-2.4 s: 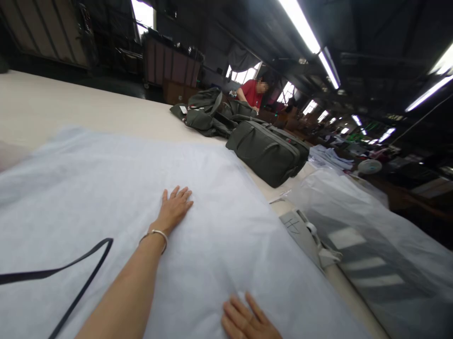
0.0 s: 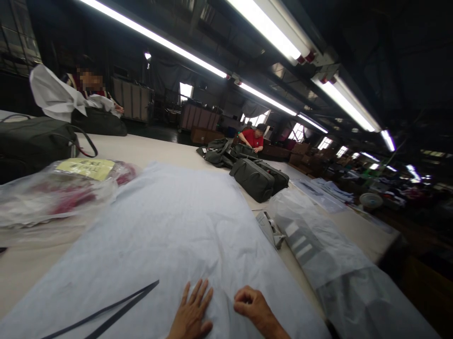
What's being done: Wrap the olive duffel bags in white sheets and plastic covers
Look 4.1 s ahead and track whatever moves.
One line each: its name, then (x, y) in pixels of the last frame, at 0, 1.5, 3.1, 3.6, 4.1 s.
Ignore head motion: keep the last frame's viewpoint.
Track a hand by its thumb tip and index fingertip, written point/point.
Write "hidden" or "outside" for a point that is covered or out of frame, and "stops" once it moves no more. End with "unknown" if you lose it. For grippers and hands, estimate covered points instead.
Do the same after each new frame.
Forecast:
strip of clear tape: hidden hidden hidden (277, 229) (287, 241)
left hand: (205, 325)/(214, 289) (210, 298)/(205, 274) unknown
right hand: (235, 305)/(237, 307) (223, 331)/(217, 326) unknown

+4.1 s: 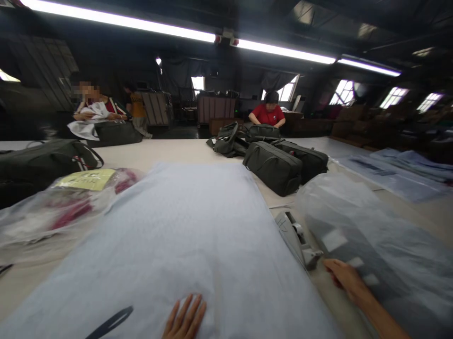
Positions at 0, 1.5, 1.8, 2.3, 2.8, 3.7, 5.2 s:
strip of clear tape: (323, 261) (169, 237) (175, 239) (182, 238) stops
left hand: outside/(207, 308) (203, 328)/(205, 306) (206, 329)/(206, 305) outside/(207, 306) (211, 327)/(209, 300) (196, 331)/(204, 303) unknown
right hand: (323, 256)/(325, 266) (197, 240)/(197, 236) (199, 242)/(205, 236) (200, 227)/(205, 226) (185, 259)/(188, 237) (191, 327)/(191, 287) unknown

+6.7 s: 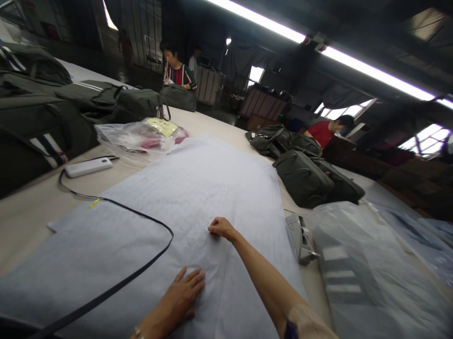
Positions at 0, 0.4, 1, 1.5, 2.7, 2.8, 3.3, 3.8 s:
strip of clear tape: hidden hidden hidden hidden (310, 246) (310, 246) (314, 253) (306, 275)
left hand: (189, 317)/(206, 288) (191, 317)/(207, 288) (193, 313)/(206, 290) (199, 275)/(207, 265) unknown
right hand: (210, 231)/(211, 229) (207, 234)/(213, 231) (205, 226)/(211, 213) (210, 207)/(214, 198) (313, 240)/(314, 242) (313, 242)/(312, 244) (316, 249)/(314, 250) (296, 257)/(296, 262)

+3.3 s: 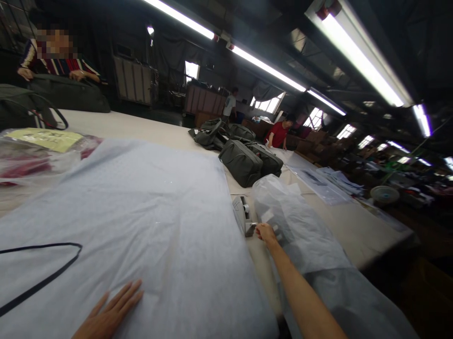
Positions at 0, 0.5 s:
strip of clear tape: (254, 225) (247, 248)
right hand: (254, 221)/(254, 222) (238, 237)/(240, 240)

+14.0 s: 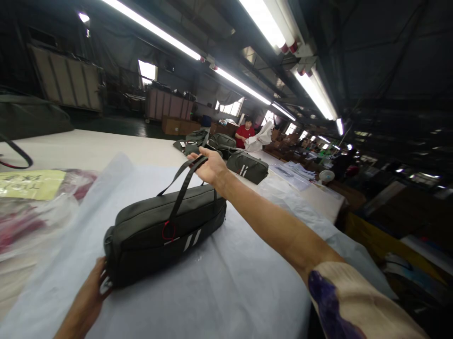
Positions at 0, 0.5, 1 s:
olive duffel bag: (167, 234) (177, 227) (178, 222)
right hand: (199, 151)/(198, 151) (229, 197)/(228, 197) (217, 203)/(214, 201)

